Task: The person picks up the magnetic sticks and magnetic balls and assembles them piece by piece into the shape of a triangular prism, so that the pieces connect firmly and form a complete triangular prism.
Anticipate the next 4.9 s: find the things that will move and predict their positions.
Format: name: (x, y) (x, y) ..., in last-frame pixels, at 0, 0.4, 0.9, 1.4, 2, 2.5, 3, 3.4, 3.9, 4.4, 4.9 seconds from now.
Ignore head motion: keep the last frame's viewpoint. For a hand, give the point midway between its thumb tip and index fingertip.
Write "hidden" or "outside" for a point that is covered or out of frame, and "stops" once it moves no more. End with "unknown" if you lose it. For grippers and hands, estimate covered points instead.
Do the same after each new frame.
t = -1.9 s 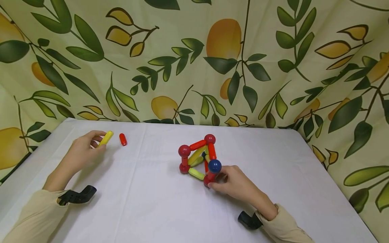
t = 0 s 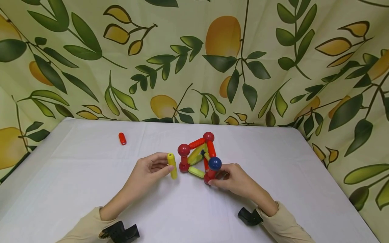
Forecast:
yellow magnetic stick: (173, 166) (182, 169) (190, 170) (195, 168) (197, 166) (197, 165) (198, 165) stops
left hand: (175, 165) (183, 168) (191, 168) (196, 167) (197, 165) (198, 166) (191, 173) (186, 154) (188, 157) stops

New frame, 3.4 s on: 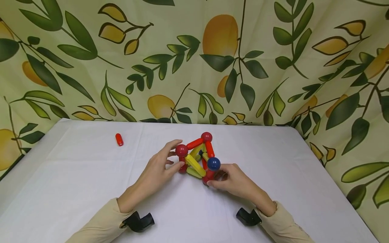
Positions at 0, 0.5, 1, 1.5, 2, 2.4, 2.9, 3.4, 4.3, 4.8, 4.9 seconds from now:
red magnetic stick: (119, 140) (119, 140) (119, 140) (119, 140) (119, 140) (119, 140) (119, 140) (119, 140) (122, 144) (131, 145) (134, 144)
left hand: (184, 155) (186, 157) (187, 160) (187, 160) (173, 148) (153, 135) (141, 134) (125, 136) (128, 142) (135, 145) (138, 145)

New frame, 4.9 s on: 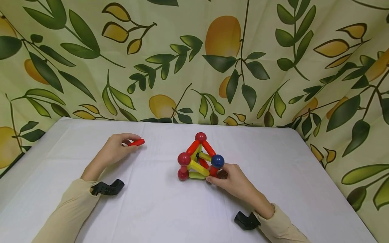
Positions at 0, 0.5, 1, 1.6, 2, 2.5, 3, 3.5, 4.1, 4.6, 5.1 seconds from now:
red magnetic stick: (136, 143) (144, 141) (151, 142) (167, 145) (177, 153) (185, 158) (194, 160) (197, 162) stops
left hand: (139, 144) (147, 143) (154, 143) (170, 147) (180, 154) (189, 160) (198, 163) (201, 166) (198, 165) (199, 166) (192, 168)

